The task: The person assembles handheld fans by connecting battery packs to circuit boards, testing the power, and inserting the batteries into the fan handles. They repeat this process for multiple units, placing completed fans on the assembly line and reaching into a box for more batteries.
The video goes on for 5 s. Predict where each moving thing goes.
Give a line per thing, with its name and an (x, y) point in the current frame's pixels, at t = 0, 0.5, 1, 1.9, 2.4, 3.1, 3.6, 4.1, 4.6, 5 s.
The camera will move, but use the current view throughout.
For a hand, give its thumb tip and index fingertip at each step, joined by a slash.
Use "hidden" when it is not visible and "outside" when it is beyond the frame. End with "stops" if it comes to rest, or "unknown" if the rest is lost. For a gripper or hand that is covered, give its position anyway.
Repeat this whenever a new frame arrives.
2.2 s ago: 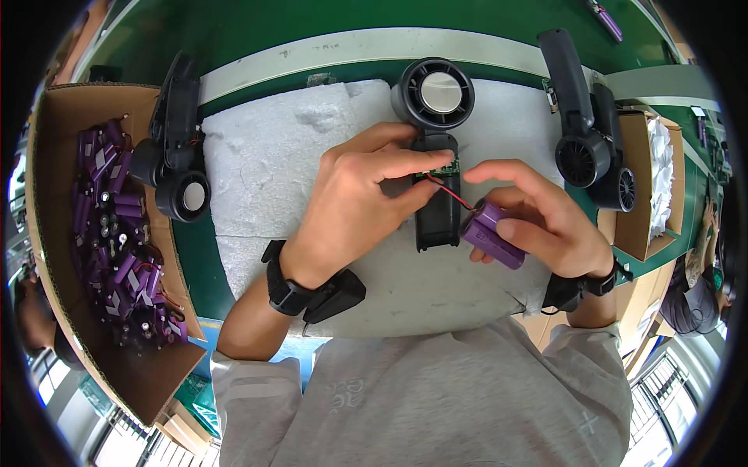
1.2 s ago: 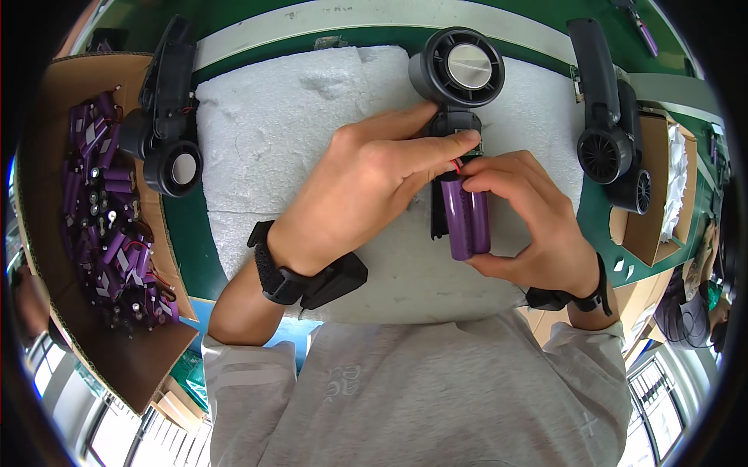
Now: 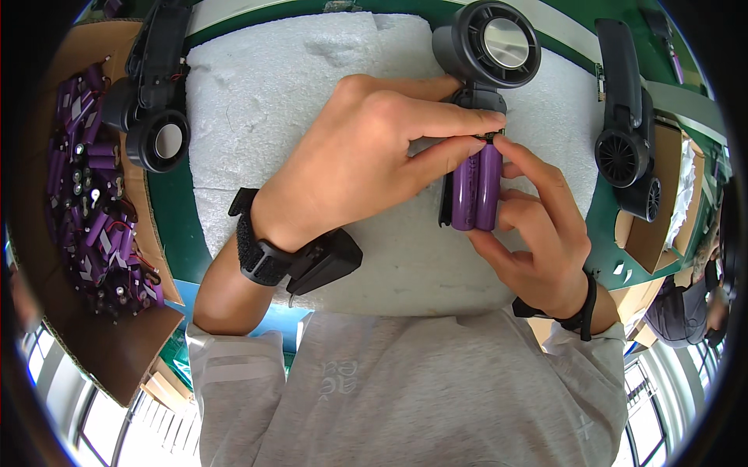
black handheld fan: (480, 100) (484, 95) (482, 102) outside hidden hidden hidden hidden hidden hidden
purple battery pack: (476, 188) (474, 176) (467, 187) (510, 24) hidden hidden hidden hidden hidden hidden
black handheld fan: (160, 99) (160, 99) (160, 99) (160, 99) (160, 99) (190, 114) (493, 122) (505, 110) (523, 133) (523, 133)
purple battery pack: hidden hidden hidden hidden hidden hidden hidden hidden (166, 295) (581, 210)
small green circuit board: hidden hidden hidden hidden hidden (238, 124) (468, 178) (477, 151) (466, 153) (466, 153)
left hand: (459, 145)/(492, 118) (447, 178)/(488, 115) (456, 181)/(489, 122) (462, 98)/(477, 38) (180, 72)/(112, 44) (108, 188)/(87, 130) (340, 58)/outside (135, 202)/(119, 196) (145, 318)/(105, 306) (568, 249)/(618, 208)
right hand: (478, 221)/(502, 214) (469, 215)/(488, 162) (464, 219)/(469, 151) (507, 79)/(525, 9) (483, 156)/(482, 142) (507, 144)/(514, 95) (495, 148)/(509, 82) (509, 137)/(527, 76) (527, 163)/(606, 113) (494, 182)/(512, 131)

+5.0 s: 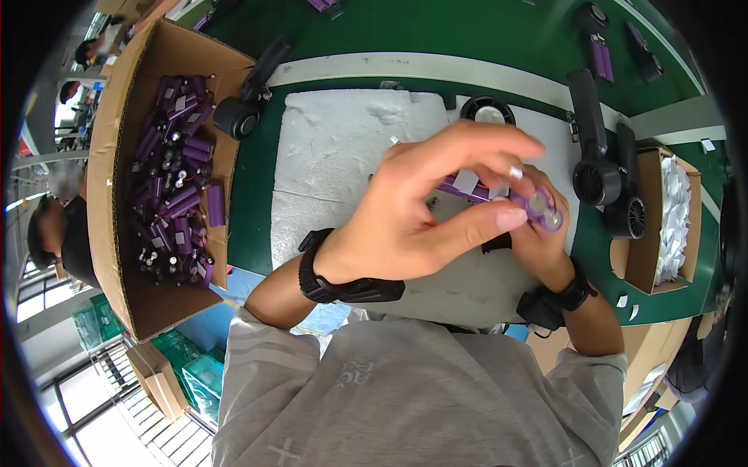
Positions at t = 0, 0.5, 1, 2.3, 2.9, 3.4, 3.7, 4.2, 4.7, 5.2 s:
purple battery pack: (538, 208) (544, 195) (533, 216) (522, 190) (724, 206) hidden hidden hidden hidden hidden
purple battery pack: (465, 187) (465, 200) (458, 206) (452, 210) (429, 175) (434, 174) (442, 178) (447, 179) (469, 174) (410, 122)
small white adhesive pad: hidden (506, 182) (497, 192) (485, 213) (702, 156) hidden hidden hidden hidden hidden
left hand: (511, 216)/(531, 177) (468, 211)/(496, 176) (459, 213)/(483, 182) (443, 220)/(469, 210) (432, 187)/(441, 167) (436, 187)/(439, 164) (439, 189)/(445, 168) (440, 194)/(447, 169) (451, 189)/(457, 162) (413, 147)/(407, 119)
right hand: (485, 207)/(495, 169) (511, 199)/(513, 165) (493, 213)/(502, 183) (485, 220)/(489, 201) (703, 165)/(703, 162) unknown

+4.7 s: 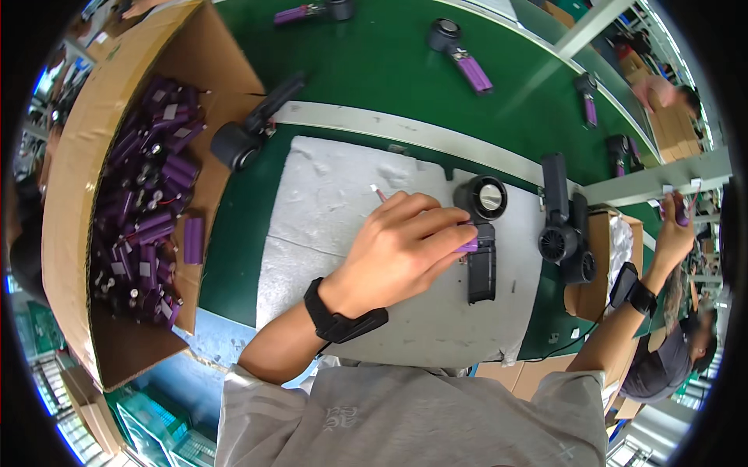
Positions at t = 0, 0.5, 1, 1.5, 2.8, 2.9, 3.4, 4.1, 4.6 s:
purple battery pack: (680, 210) (675, 199) (674, 242) (520, 254) (490, 279) (487, 282) (494, 283) (501, 264) (502, 261)
purple battery pack: (464, 239) (427, 192) (294, 187) (202, 189) stops
small green circuit board: (458, 251) (458, 251) (458, 251) (458, 251) (453, 249) (453, 251) (437, 249) stops
left hand: (451, 252)/(466, 231) (430, 215)/(437, 192) (189, 175)/(173, 159) (341, 220)/(331, 191) (442, 266)/(470, 240) (441, 271)/(466, 243) (438, 269)/(449, 253) (458, 263)/(458, 256) (454, 266)/(459, 258)
right hand: (669, 195)/(673, 194) (664, 189)/(664, 186) (675, 229)/(672, 216) (497, 252)/(507, 248) (464, 267)/(478, 256) (464, 270)/(476, 259) (464, 276)/(478, 265) (472, 276)/(478, 259) (474, 265)/(477, 252)

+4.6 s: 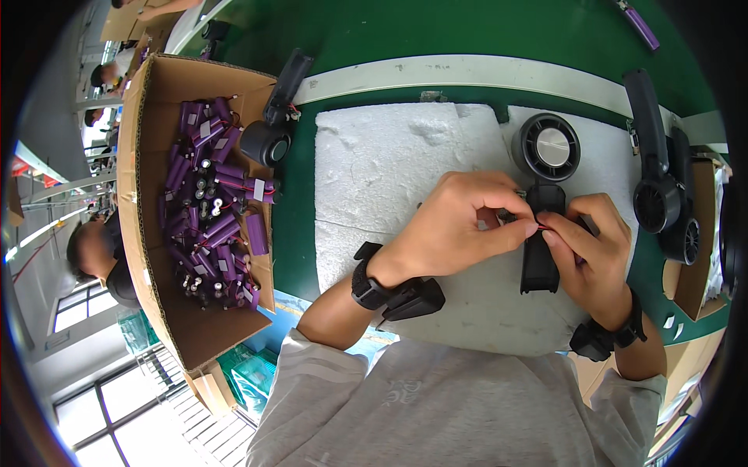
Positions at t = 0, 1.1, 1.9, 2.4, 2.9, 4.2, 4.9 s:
purple battery pack: (583, 229) (576, 231) (574, 230) (573, 229) (574, 230) (573, 248) (574, 242)
small green circuit board: (505, 217) (512, 207) (519, 204) (523, 207) (519, 207) (535, 211) (543, 214)
left hand: (520, 235)/(526, 224) (509, 237)/(527, 200) (506, 233)/(526, 193) (506, 233)/(530, 192) (499, 232)/(519, 196) (509, 229)/(540, 192) (512, 220)/(538, 201)
right hand: (549, 232)/(550, 216) (537, 239)/(538, 224) (542, 239)/(532, 220) (540, 236)/(534, 220) (540, 236)/(534, 218) (545, 232)/(551, 205) (546, 226)/(552, 193)

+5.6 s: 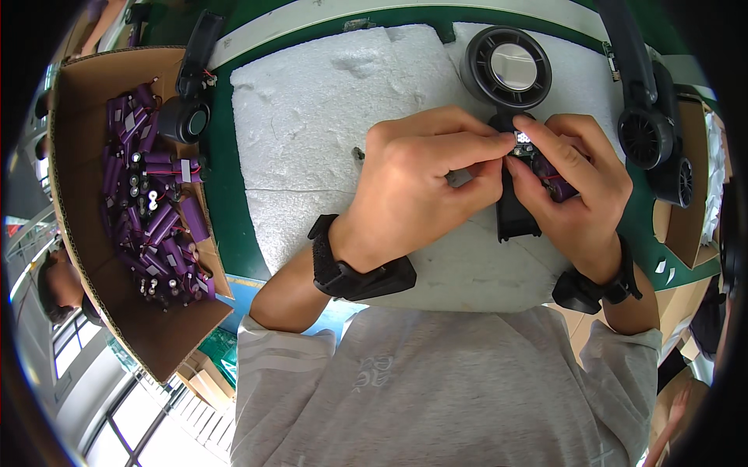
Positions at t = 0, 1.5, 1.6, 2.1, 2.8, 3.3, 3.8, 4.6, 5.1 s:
black handheld fan: (512, 126) (512, 126) (513, 128) (510, 129) (478, 110) (467, 104) (473, 103) (481, 107) (483, 105)
purple battery pack: (555, 179) (559, 181) (559, 178) (559, 181) (516, 150) (525, 156) (529, 159) (540, 162) (550, 151)
small green circuit board: (522, 145) (506, 152) (508, 148) (504, 143) (471, 124) (453, 121) (462, 119) (480, 125) (488, 119)
left hand: (481, 157)/(509, 139) (492, 172)/(494, 136) (492, 172)/(494, 136) (491, 168)/(502, 130) (438, 134)/(463, 118) (425, 138)/(447, 108) (434, 137)/(459, 110) (459, 140)/(486, 113) (472, 137)/(498, 111)
right hand: (521, 162)/(519, 115) (530, 155)/(527, 137) (525, 153)/(522, 134) (528, 153)/(526, 129) (504, 172)/(524, 157) (536, 190)/(547, 182) (544, 182)/(552, 177) (562, 171)/(566, 168) unknown

